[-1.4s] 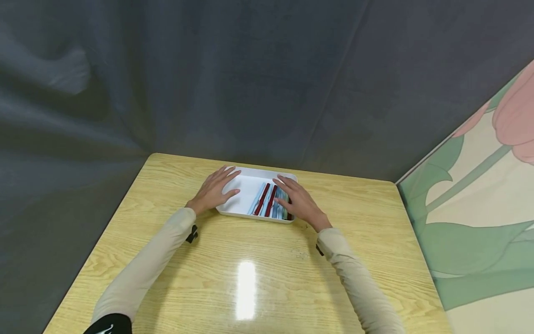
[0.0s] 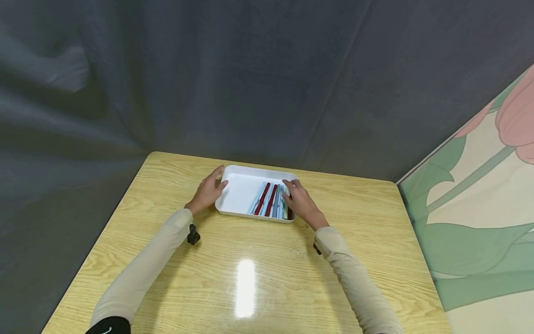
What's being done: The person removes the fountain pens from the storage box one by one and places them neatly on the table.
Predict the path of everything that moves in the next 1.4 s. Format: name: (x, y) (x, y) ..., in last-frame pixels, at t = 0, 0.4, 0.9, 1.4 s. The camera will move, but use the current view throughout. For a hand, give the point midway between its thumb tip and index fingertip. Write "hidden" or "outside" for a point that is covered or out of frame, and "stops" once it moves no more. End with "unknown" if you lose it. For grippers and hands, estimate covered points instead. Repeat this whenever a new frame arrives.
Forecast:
left hand: (231, 173) (230, 173) (228, 180) (228, 184)

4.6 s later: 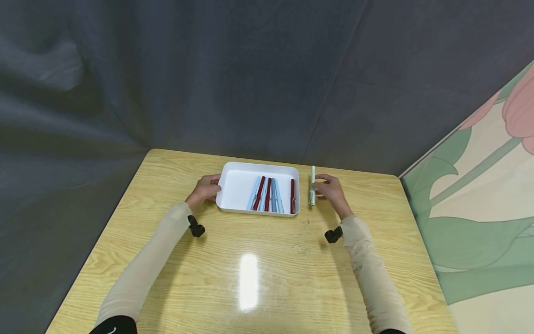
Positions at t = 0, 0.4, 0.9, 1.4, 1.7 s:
light green fountain pen: (313, 186) (318, 187) (320, 192) (316, 196) (317, 197)
right hand: (320, 181) (324, 182) (326, 188) (322, 193) (324, 193)

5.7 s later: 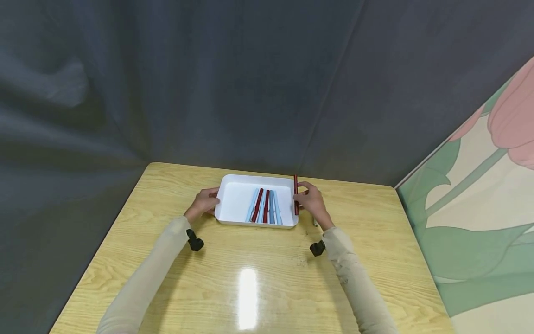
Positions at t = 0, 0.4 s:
dark red fountain pen: (295, 196) (308, 196)
right hand: (301, 190) (313, 192)

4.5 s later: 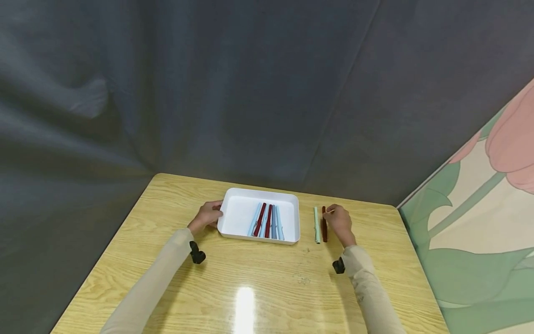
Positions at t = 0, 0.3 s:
right hand: (331, 213) (322, 204)

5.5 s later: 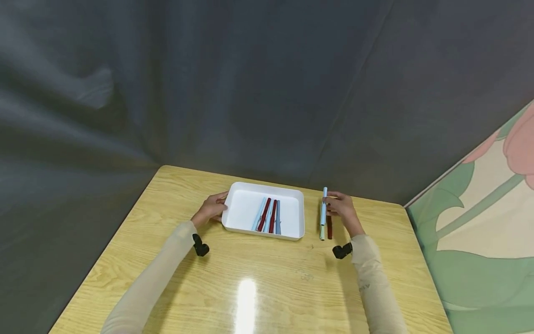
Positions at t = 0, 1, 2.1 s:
light blue fountain pen: (324, 206) (344, 218) (337, 224)
right hand: (332, 196) (350, 208) (343, 214)

